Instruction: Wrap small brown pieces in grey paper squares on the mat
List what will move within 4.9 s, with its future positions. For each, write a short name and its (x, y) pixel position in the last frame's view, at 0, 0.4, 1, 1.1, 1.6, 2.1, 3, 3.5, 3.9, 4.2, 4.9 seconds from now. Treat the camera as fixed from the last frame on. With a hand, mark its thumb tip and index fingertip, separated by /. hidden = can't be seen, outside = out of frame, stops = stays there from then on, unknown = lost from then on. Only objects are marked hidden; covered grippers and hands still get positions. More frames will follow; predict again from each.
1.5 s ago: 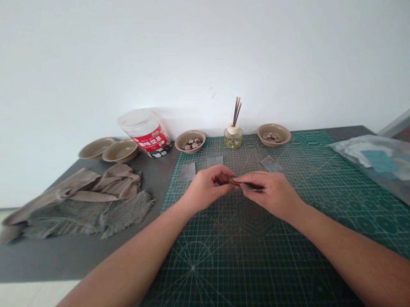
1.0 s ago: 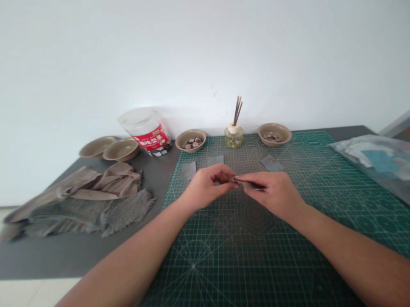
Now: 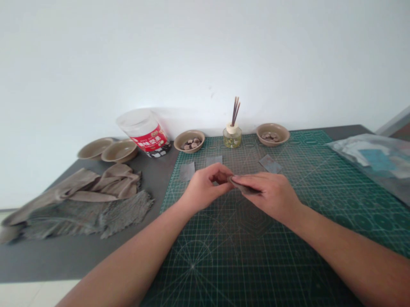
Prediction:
grey sandpaper square: (245, 188) (252, 182) (255, 181) (257, 178) (247, 175) (248, 179) (246, 179) (247, 181) (247, 181) (248, 180) (249, 177)
small brown piece: (229, 181) (233, 177) (233, 179) (233, 179) (234, 180) (236, 183) (236, 184) (236, 186) (237, 185) (237, 184) (233, 178)
left hand: (236, 185)/(233, 179) (235, 182)/(230, 175) (238, 183)/(231, 176) (238, 184)/(232, 178) (240, 190)/(235, 182) (240, 191)/(235, 186) (242, 192)/(235, 188) (242, 193)/(235, 187) (242, 192)/(235, 188) (241, 191)/(235, 188) (238, 183)/(234, 181)
right hand: (242, 189)/(233, 182) (246, 183)/(239, 179) (247, 175)/(251, 176) (245, 177)/(250, 175) (242, 180)/(236, 176) (240, 184)/(236, 182) (238, 181)/(237, 180) stops

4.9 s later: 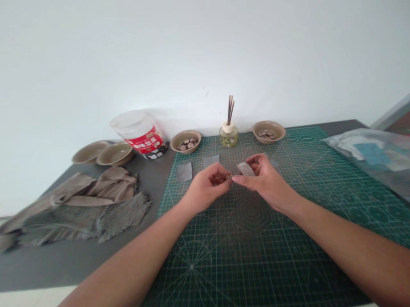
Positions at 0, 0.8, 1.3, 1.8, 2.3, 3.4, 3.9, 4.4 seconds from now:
grey sandpaper square: (245, 176) (246, 172) (235, 177) (232, 179) (234, 180) (235, 183) (235, 178) (237, 172)
small brown piece: (229, 177) (229, 174) (227, 174) hidden hidden hidden (224, 172) (223, 169)
left hand: (234, 182)/(230, 180) (232, 178)/(227, 178) (230, 180)/(224, 181) (229, 177)/(223, 181) (229, 176)/(223, 180) (230, 177)/(221, 180) (228, 177)/(221, 179) (228, 176)/(219, 176)

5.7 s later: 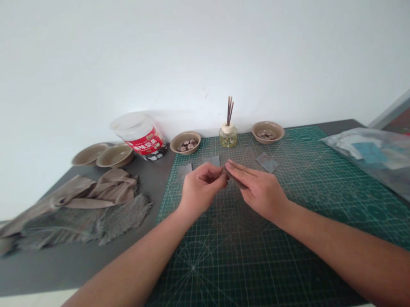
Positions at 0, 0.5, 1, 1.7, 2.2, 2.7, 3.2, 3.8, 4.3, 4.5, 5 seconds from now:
grey sandpaper square: (235, 179) (241, 177) (234, 181) (230, 179) (234, 181) (233, 178) (242, 170) (228, 203) stops
small brown piece: (224, 171) (223, 170) (222, 171) (222, 171) (222, 171) (223, 173) (217, 167) (218, 162) (233, 178) (238, 190) (235, 201)
left hand: (227, 177)/(222, 180) (228, 175)/(219, 177) (228, 177)/(220, 181) (228, 175)/(220, 179) (226, 175)/(218, 180) (228, 177)/(220, 180) (223, 173)/(213, 176) (221, 167)/(218, 161) (235, 185)/(230, 181) (233, 211)/(238, 190) (232, 212)/(239, 195)
right hand: (240, 184)/(222, 168) (242, 177)/(229, 162) (239, 185)/(223, 168) (239, 183)/(221, 165) (240, 183)/(223, 165) (239, 182)/(222, 164) (242, 172)/(232, 161) (232, 191)/(232, 172) (237, 187)/(236, 184) (243, 197)/(242, 196) (237, 208)/(236, 210)

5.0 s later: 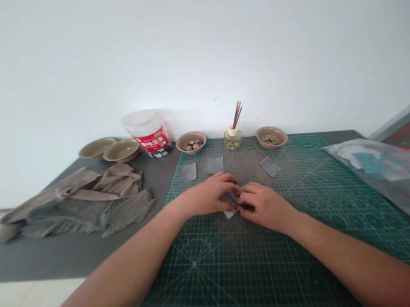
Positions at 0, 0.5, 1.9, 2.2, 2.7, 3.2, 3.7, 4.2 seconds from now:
small brown piece: (238, 201) (234, 201) (238, 197) (233, 200) (233, 195) (231, 206) (234, 194) (237, 193)
left hand: (234, 212)/(241, 196) (232, 217)/(238, 198) (230, 218)/(240, 195) (231, 219)/(239, 197) (232, 218)/(238, 197) (230, 217)/(237, 195) (232, 217)/(239, 189) (230, 219)/(239, 186)
right hand: (239, 208)/(239, 210) (239, 208)/(241, 211) (238, 205)/(238, 207) (232, 207)/(233, 209) (236, 204)/(237, 206) (231, 213)/(235, 216) (234, 204)/(238, 205) (236, 200)/(239, 201)

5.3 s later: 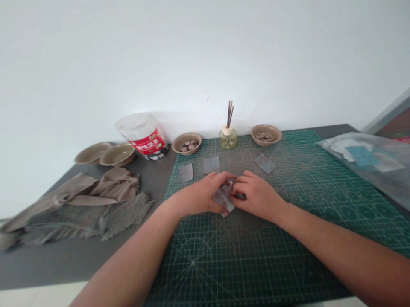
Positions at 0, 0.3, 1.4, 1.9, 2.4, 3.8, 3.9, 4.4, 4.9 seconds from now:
grey sandpaper square: (225, 198) (225, 198) (225, 198) (226, 200) (236, 206) (247, 175) (248, 176) (249, 180) (248, 174)
small brown piece: (231, 193) (231, 191) (232, 194) (226, 178) (222, 171) (228, 172) (227, 172) (230, 174) (233, 178)
left hand: (226, 216)/(237, 181) (226, 216)/(237, 180) (227, 214)/(238, 182) (225, 183)/(228, 181) (222, 174)/(223, 170) (226, 177)/(229, 174) (226, 177)/(229, 174) (228, 178)/(235, 173) (234, 185)/(234, 179)
right hand: (229, 202)/(233, 204) (230, 200)/(233, 202) (231, 201)/(235, 202) (230, 196)/(231, 174) (232, 199)/(230, 190) (243, 176)/(237, 173) (243, 176)/(237, 175) (244, 181)/(241, 176) (239, 180)/(238, 177)

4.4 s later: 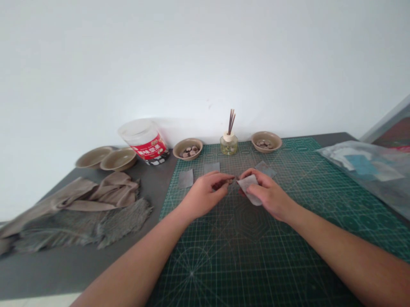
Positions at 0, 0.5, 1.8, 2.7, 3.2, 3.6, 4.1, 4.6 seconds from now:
grey sandpaper square: (250, 188) (250, 181) (247, 187) (247, 189) (246, 192) stops
small brown piece: (231, 181) (234, 185) (233, 189) (233, 190) hidden hidden hidden hidden
left hand: (229, 185)/(237, 180) (235, 192)/(236, 186) (238, 195)/(236, 188) (238, 197)/(235, 192) stops
right hand: (245, 189)/(242, 183) (241, 187)/(239, 184) (241, 194)/(236, 189) (241, 194)/(234, 189) (241, 196)/(232, 191) stops

